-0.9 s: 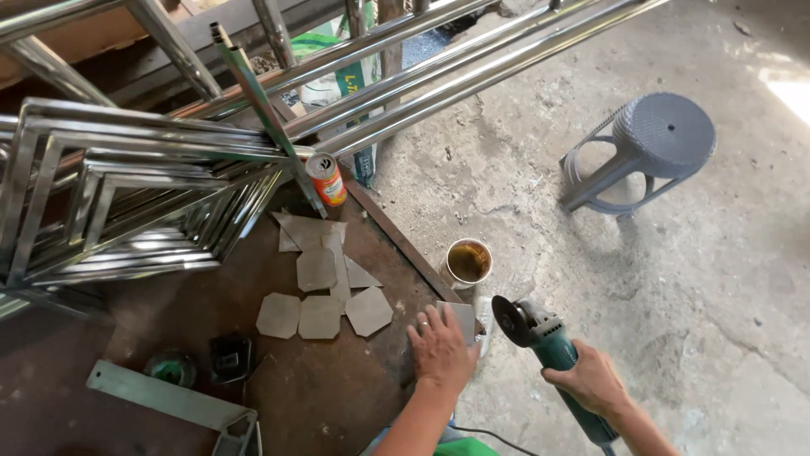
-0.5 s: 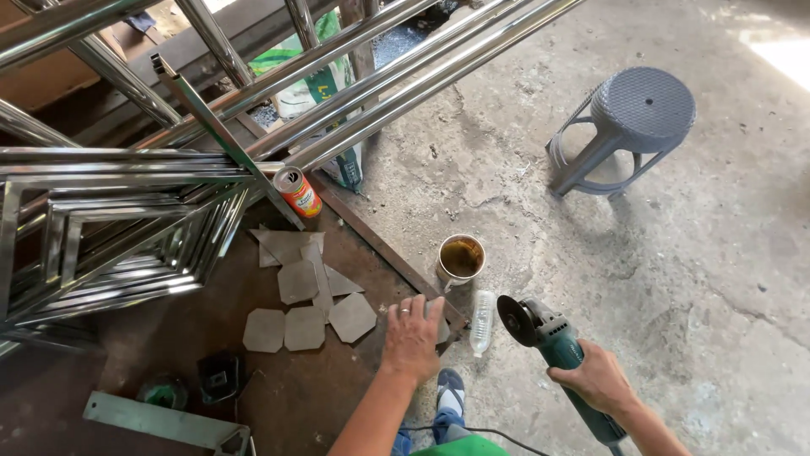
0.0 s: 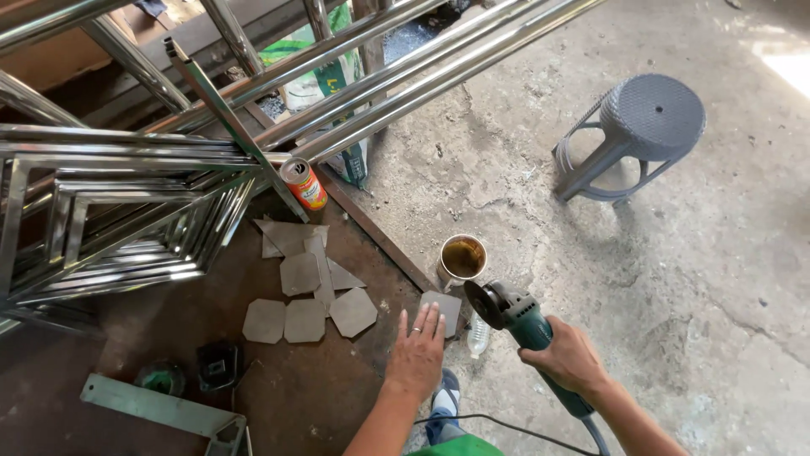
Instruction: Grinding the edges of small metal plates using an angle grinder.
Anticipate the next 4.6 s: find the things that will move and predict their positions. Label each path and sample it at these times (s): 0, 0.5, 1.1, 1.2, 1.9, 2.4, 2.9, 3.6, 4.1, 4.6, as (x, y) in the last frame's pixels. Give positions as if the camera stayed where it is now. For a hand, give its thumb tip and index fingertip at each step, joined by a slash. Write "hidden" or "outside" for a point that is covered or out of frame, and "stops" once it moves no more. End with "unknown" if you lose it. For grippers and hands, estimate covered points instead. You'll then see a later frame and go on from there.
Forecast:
left hand: (434, 347)/(440, 315) (442, 350)/(443, 318) (449, 347)/(446, 321) (449, 348)/(447, 319) (453, 349)/(448, 324) (459, 352)/(451, 327) (464, 356)/(455, 321) (464, 352)/(452, 320) stops
right hand: (523, 357)/(534, 336) (516, 354)/(529, 338) (521, 356)/(534, 336) (521, 355)/(534, 336) (517, 354)/(531, 336) (519, 356)/(530, 337) (526, 358)/(537, 340) (525, 364)/(535, 340) (525, 364)/(535, 340) (533, 368)/(548, 351)

